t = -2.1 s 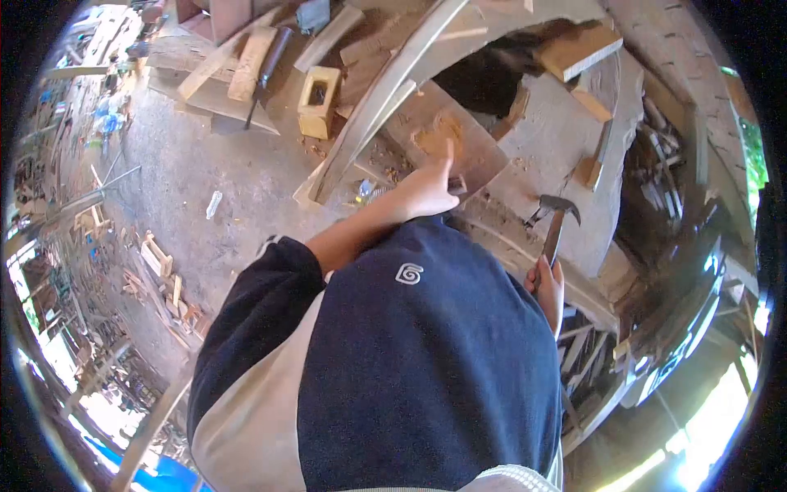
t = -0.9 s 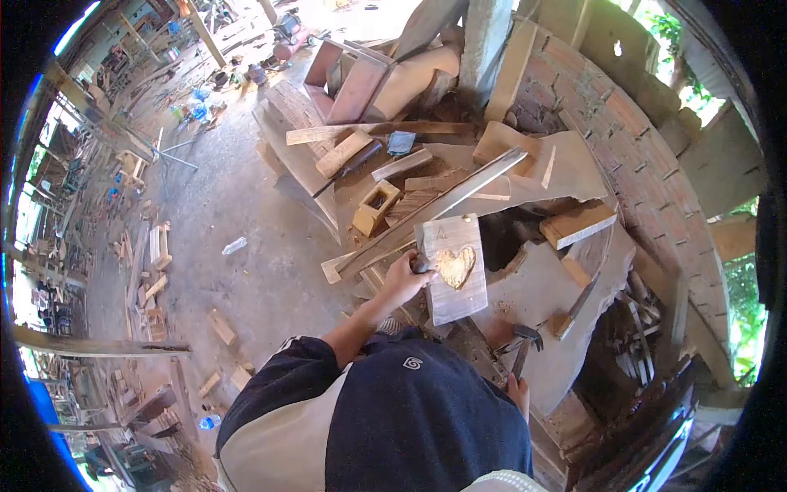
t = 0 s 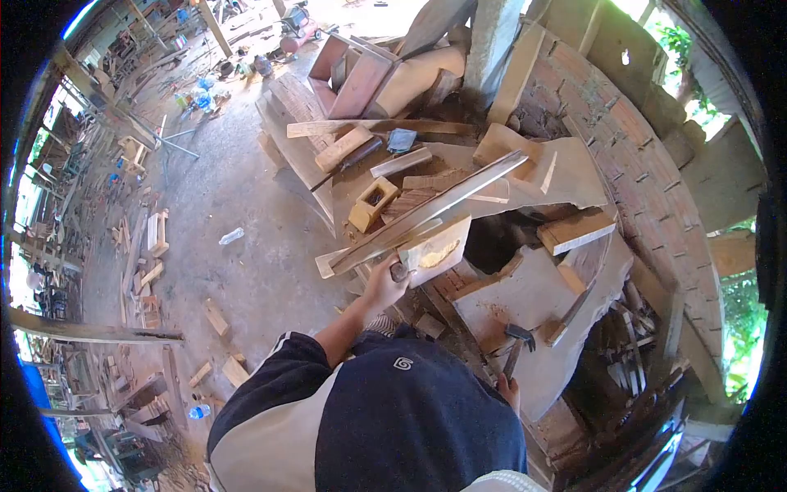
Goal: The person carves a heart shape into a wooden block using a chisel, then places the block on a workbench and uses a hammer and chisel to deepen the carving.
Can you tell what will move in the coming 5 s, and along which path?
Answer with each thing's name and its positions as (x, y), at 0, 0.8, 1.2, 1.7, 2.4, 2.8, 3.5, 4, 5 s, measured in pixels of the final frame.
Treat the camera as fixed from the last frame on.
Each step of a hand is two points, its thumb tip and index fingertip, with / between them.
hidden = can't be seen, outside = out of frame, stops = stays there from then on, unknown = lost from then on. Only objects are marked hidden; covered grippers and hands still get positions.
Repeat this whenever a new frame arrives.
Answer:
wooden board with carved heart: (435, 255) (457, 319) (481, 319) (447, 278) (443, 273) stops
wooden-handled chisel: (398, 272) (433, 305) (452, 307) (430, 311) (428, 319) (429, 320) (427, 319) (426, 319) (432, 323)
left hand: (411, 272)/(407, 261) (427, 308)/(445, 296) (446, 317)/(460, 311) (442, 321)/(429, 310) (430, 331)/(426, 319) (428, 332)/(428, 321) (425, 330)/(426, 322) (424, 330)/(425, 322) (432, 336)/(430, 324)
right hand: (501, 374)/(500, 381) (514, 370)/(522, 371) (479, 350)/(484, 336) (475, 300)/(473, 297) (466, 292)/(474, 296) (465, 294)/(479, 294) stops

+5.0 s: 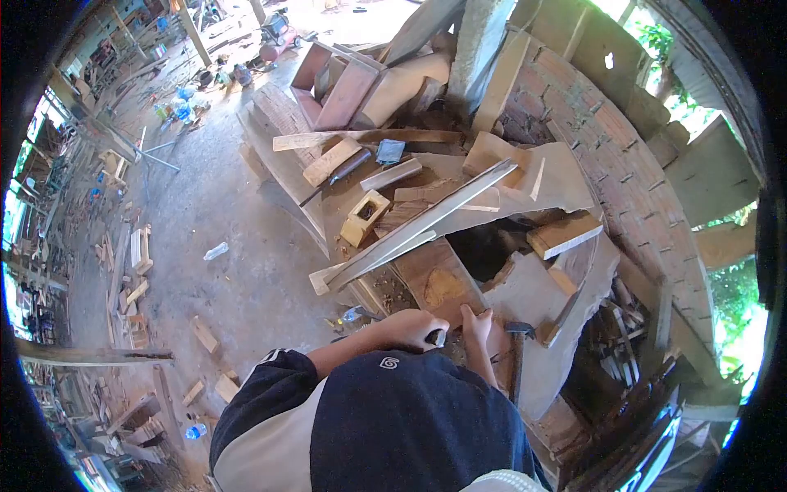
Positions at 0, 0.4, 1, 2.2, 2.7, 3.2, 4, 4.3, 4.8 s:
wooden-handled chisel: (437, 337) (438, 339) (449, 354) (478, 317) stops
claw hammer: (518, 354) (518, 354) (519, 356) (516, 359) (522, 361) (535, 390) (532, 386) (547, 393) (550, 400)
left hand: (437, 350)/(435, 338) (438, 352)/(437, 341) (448, 364)/(449, 355) (509, 355)/(510, 347) (500, 364)/(501, 353) (511, 356)/(510, 347) stops
right hand: (464, 307)/(477, 303) (463, 321)/(473, 325) (511, 374)/(527, 371) (504, 369)/(510, 375) (512, 372)/(513, 373) (521, 406)/(517, 407) (521, 402)/(517, 407) (530, 405)/(527, 410) (538, 416)/(534, 419)

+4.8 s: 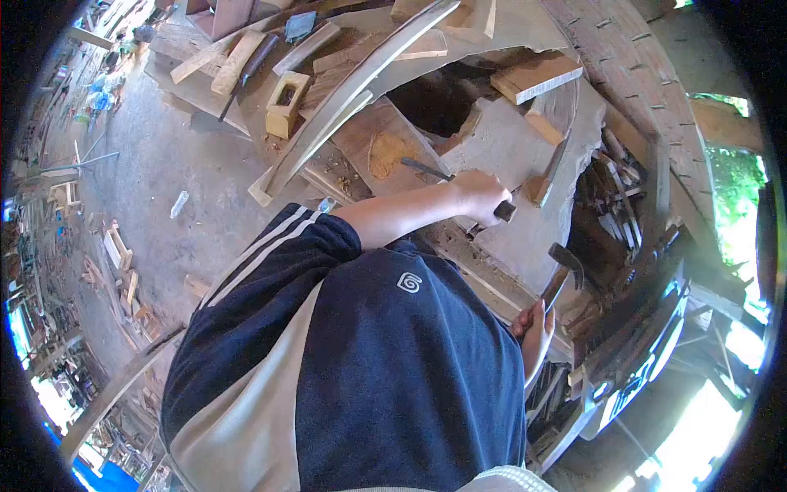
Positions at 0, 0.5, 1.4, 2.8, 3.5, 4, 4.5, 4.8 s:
claw hammer: (555, 288) (574, 300) (522, 245) (564, 287) (565, 281) (571, 279) (595, 288) (609, 294)
left hand: (497, 218)/(497, 210) (492, 217)/(494, 206) (493, 211)/(489, 201) (498, 223)/(498, 212) (488, 216)/(486, 202) (484, 206)/(482, 195) (490, 209)/(490, 199) (492, 207)/(492, 196)
right hand: (542, 301)/(538, 304) (560, 311)/(555, 315) (517, 265)/(516, 269) (551, 299)/(545, 304) (551, 295)/(545, 302) (557, 293)/(553, 298) unknown

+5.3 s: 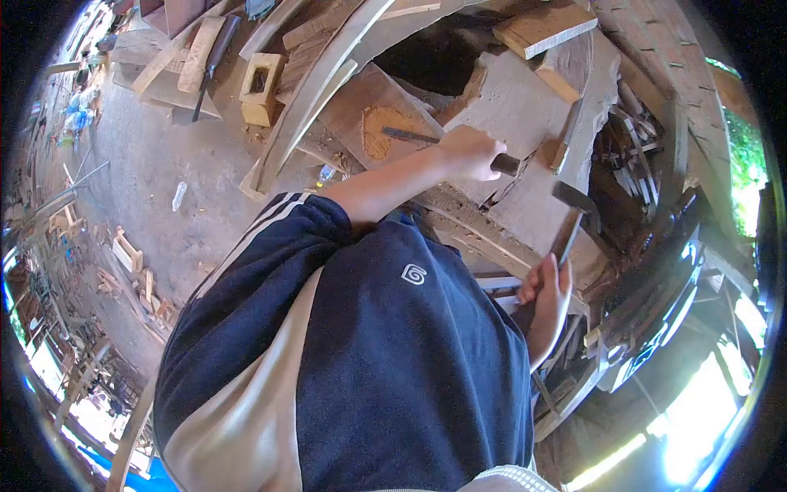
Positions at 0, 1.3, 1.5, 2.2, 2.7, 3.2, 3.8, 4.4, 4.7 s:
wooden-handled chisel: (440, 141) (447, 143) (440, 142) (434, 166) (456, 157) (461, 148) stops
claw hammer: (564, 237) (588, 245) (530, 213) (541, 252) (569, 264) (542, 233) (577, 248) (540, 220) (537, 220)
left hand: (495, 174)/(489, 161) (504, 177)/(498, 164) (497, 178)/(493, 164) (489, 207)/(493, 195) (506, 205)/(510, 193) (513, 183)/(514, 176) (511, 176)/(509, 169) (509, 176)/(505, 167) (500, 178)/(501, 170)
right hand: (547, 255)/(545, 265) (572, 256)/(570, 264) (532, 233)/(530, 240) (533, 265)/(529, 270) (552, 281)/(546, 285) (544, 256)/(538, 265) (556, 261)/(552, 268) (529, 238)/(526, 246) (537, 238)/(533, 244)

